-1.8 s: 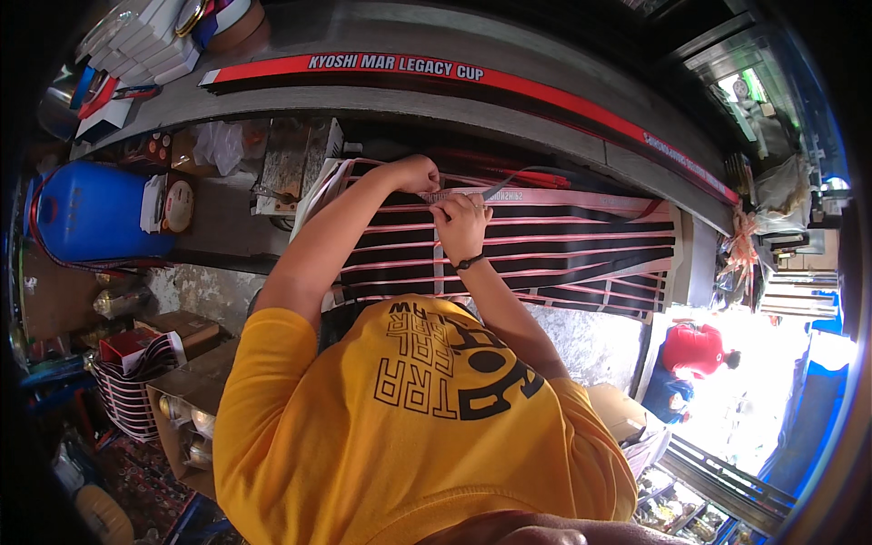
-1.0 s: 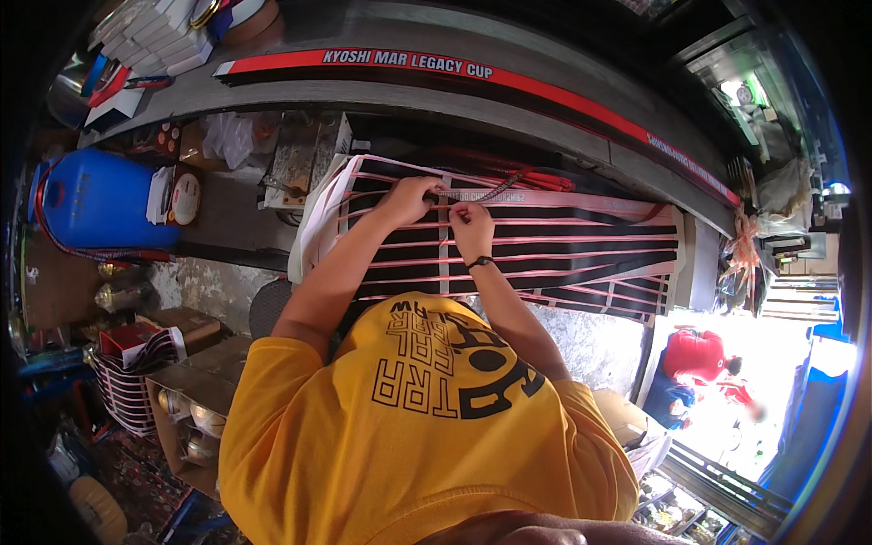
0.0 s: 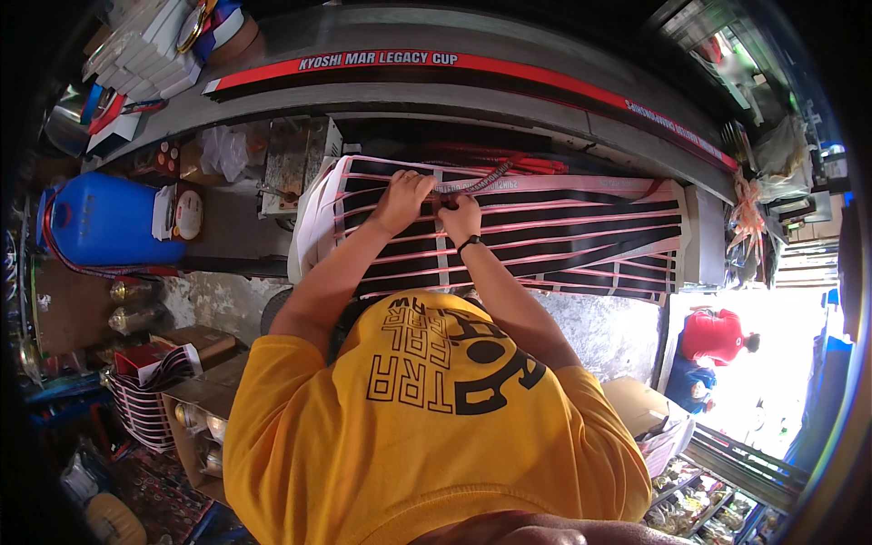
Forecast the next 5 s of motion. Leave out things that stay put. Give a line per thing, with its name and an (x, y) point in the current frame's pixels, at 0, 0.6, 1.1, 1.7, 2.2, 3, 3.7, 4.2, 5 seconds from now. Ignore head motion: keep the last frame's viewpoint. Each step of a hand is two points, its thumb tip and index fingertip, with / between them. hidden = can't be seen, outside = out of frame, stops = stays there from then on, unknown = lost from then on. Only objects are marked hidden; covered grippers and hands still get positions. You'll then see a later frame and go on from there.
left hand: (422, 192)/(432, 184) (432, 183)/(438, 170) (417, 161)/(421, 152) (426, 228)/(426, 204) (431, 232)/(427, 205) (432, 231)/(430, 203) (429, 221)/(419, 189) (426, 242)/(419, 208) (423, 279)/(426, 247)
right hand: (440, 205)/(446, 201) (440, 204)/(446, 203) (440, 208)/(442, 204) (433, 199)/(442, 202) (428, 196)/(437, 194) (464, 247)/(470, 242) (471, 270)/(477, 260) stops

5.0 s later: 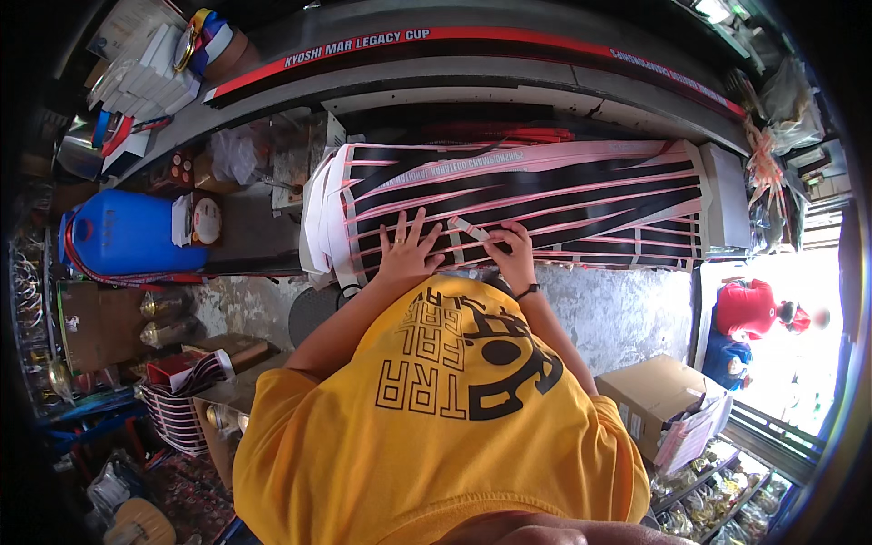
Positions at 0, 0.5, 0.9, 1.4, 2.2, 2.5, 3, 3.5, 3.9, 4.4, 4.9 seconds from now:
strip of masking tape with red marks: (458, 225) (460, 218) (464, 219) (467, 218) (484, 219) (496, 228) (536, 248) (616, 250) (655, 254) (658, 241) (778, 195)
left hand: (439, 256)/(439, 223) (440, 271)/(445, 240) (451, 245)/(452, 211) (447, 233)/(450, 204) (450, 214)/(455, 186) (450, 215)/(455, 187) (452, 216)/(454, 188) (448, 215)/(452, 187) (443, 217)/(448, 188) (594, 242)/(597, 220) (586, 248)/(590, 213)
right hand: (487, 246)/(492, 235) (486, 241)/(491, 231) (487, 238)/(491, 229) (494, 230)/(496, 226) (526, 230)/(525, 225) (544, 238)/(542, 233) (565, 258)/(565, 251) (682, 289)/(679, 285) (707, 275)/(709, 266) (703, 243)/(704, 235) (776, 171)/(782, 158)

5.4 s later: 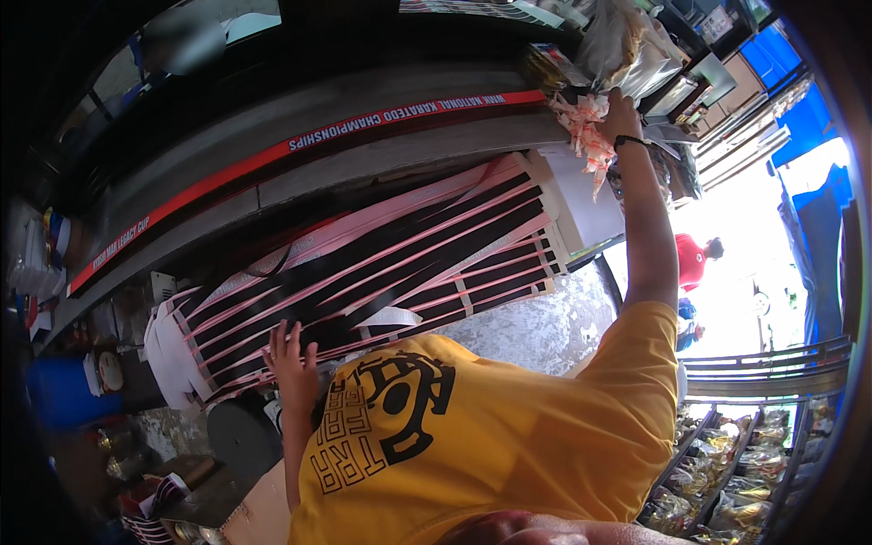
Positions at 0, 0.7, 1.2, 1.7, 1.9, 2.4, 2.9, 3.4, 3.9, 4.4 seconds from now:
strip of masking tape with red marks: (637, 151) (646, 130) (644, 131) (641, 135) (645, 167) (643, 124) hidden hidden hidden hidden
black ribbons on printed transfer paper: (365, 272) (365, 272) (365, 272) (365, 272) (365, 272) (365, 272) (365, 272) (365, 272) (365, 272) (301, 310)
wad of used red-and-white tape: (585, 127) (585, 127) (585, 127) (585, 127) (585, 127) (602, 144) (582, 143) (604, 141) (588, 142) (588, 142)
left hand: (313, 346)/(298, 325) (248, 366)/(243, 354) (359, 293)/(361, 260) (548, 179)/(551, 136) (619, 157)/(606, 148) (605, 120)/(603, 122) (572, 121)/(573, 123) (575, 116)/(603, 113) (199, 326)/(201, 314) (182, 364)/(177, 354)
right hand: (596, 121)/(607, 94) (606, 96)/(611, 97) (498, 117)/(489, 98) (628, 122)/(628, 112) (653, 118)/(653, 115) (663, 124)/(664, 117) (610, 151)/(605, 143) (646, 201)/(655, 186) (542, 275)/(548, 266) (333, 305)/(324, 306)

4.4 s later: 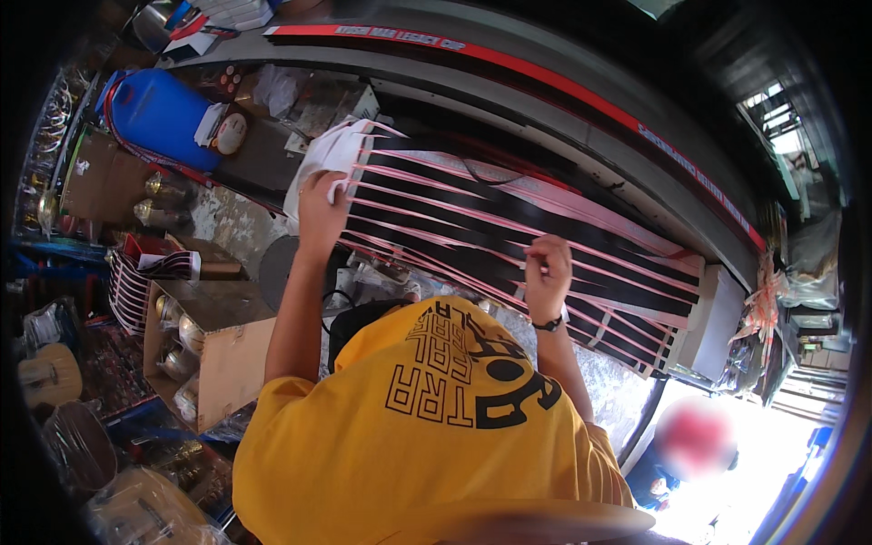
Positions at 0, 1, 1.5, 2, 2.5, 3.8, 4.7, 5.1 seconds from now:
left hand: (338, 184)/(342, 172) (358, 201)/(358, 185) (360, 188)/(363, 171) (374, 155)/(384, 155) (370, 167)/(379, 162) (373, 178)/(383, 175) (381, 197)/(380, 190) (383, 181)/(381, 184)
right hand: (534, 256)/(531, 252) (392, 161)/(399, 137) (401, 162)/(403, 146) (396, 178)/(399, 150) (393, 184)/(403, 157) (383, 200)/(397, 195) (383, 206)/(393, 199) (380, 203)/(386, 200)

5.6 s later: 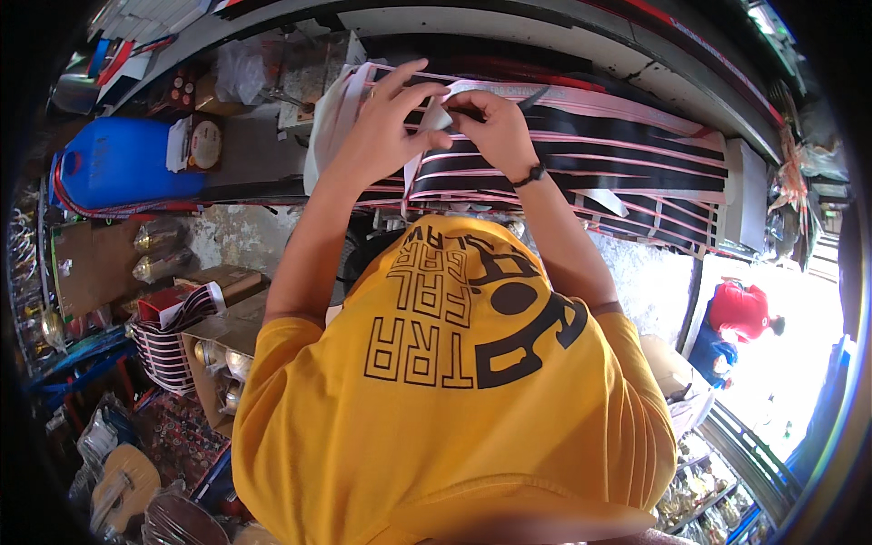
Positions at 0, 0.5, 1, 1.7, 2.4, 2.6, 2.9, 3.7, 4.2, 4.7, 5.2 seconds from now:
black ribbons on printed transfer paper: (538, 157) (545, 151) (536, 148) (531, 147) stops
left hand: (446, 137)/(443, 90) (400, 138)/(419, 118) (418, 127)/(419, 121) (422, 124)/(424, 120) (424, 126)/(428, 124) (428, 129)/(428, 124) (422, 132)/(419, 122) (416, 131)/(421, 121) (412, 135)/(417, 127) (409, 131)/(410, 121) (414, 134)/(416, 117)
right hand: (449, 117)/(447, 104) (449, 127)/(444, 109) (439, 126)/(440, 119) (447, 119)/(447, 113) (436, 129)/(437, 118) (435, 132)/(437, 118) (433, 133)/(438, 121) (432, 135)/(433, 123) (431, 138)/(433, 130) (434, 134)/(433, 122) (431, 135)/(438, 133)

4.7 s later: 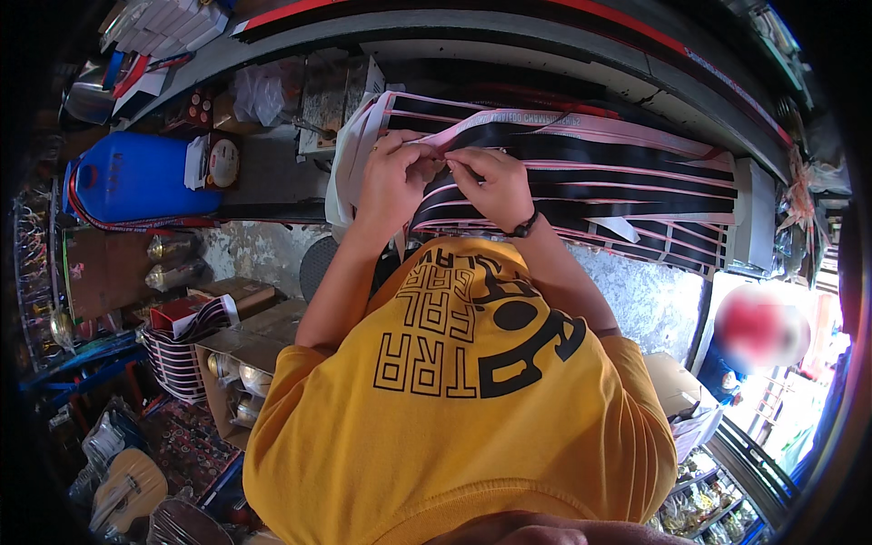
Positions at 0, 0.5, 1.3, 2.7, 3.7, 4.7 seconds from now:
left hand: (429, 163)/(431, 153) (434, 165)/(436, 149) (448, 165)/(445, 178) (433, 139)/(431, 132) (421, 150)/(428, 129) (422, 159)/(418, 143)
right hand: (454, 167)/(453, 155) (451, 168)/(458, 166) (450, 181)/(451, 175) (452, 163)/(449, 155) (447, 153)/(446, 148) (439, 176)/(439, 174)

